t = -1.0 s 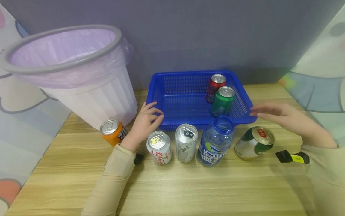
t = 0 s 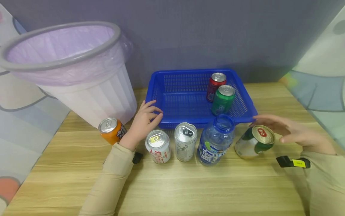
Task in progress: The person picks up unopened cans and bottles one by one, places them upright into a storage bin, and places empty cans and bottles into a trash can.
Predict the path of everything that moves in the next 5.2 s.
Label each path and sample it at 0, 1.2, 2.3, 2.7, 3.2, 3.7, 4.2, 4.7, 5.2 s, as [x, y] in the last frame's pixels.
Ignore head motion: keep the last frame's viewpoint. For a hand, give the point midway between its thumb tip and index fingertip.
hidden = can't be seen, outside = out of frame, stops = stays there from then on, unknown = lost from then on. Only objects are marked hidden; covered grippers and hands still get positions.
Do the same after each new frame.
right hand: [268, 127] [257, 140] [255, 145] [256, 146] [254, 144] [251, 142] [250, 141] [250, 141] [256, 137]

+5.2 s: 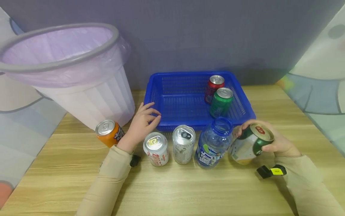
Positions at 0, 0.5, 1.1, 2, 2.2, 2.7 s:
green and white can with gold top: [251, 143] [252, 140] [256, 132] [255, 115] [254, 111] hidden
right hand: [254, 140] [255, 132] [258, 122] [256, 103] [253, 97] unknown

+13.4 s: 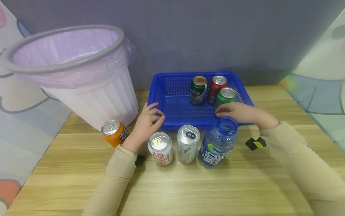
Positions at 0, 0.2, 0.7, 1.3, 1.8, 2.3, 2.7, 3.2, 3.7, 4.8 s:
left hand: [161, 123] [161, 123] [161, 123] [161, 122] [161, 122] [162, 122] [162, 119] [169, 117] [182, 129] [193, 143]
right hand: [217, 114] [220, 115] [221, 115] [223, 115] stops

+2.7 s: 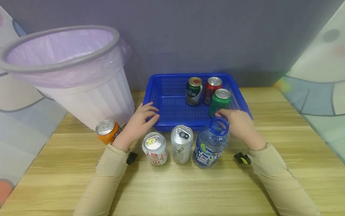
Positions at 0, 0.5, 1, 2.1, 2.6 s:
left hand: [157, 119] [163, 117] [175, 129] [186, 143] [186, 144]

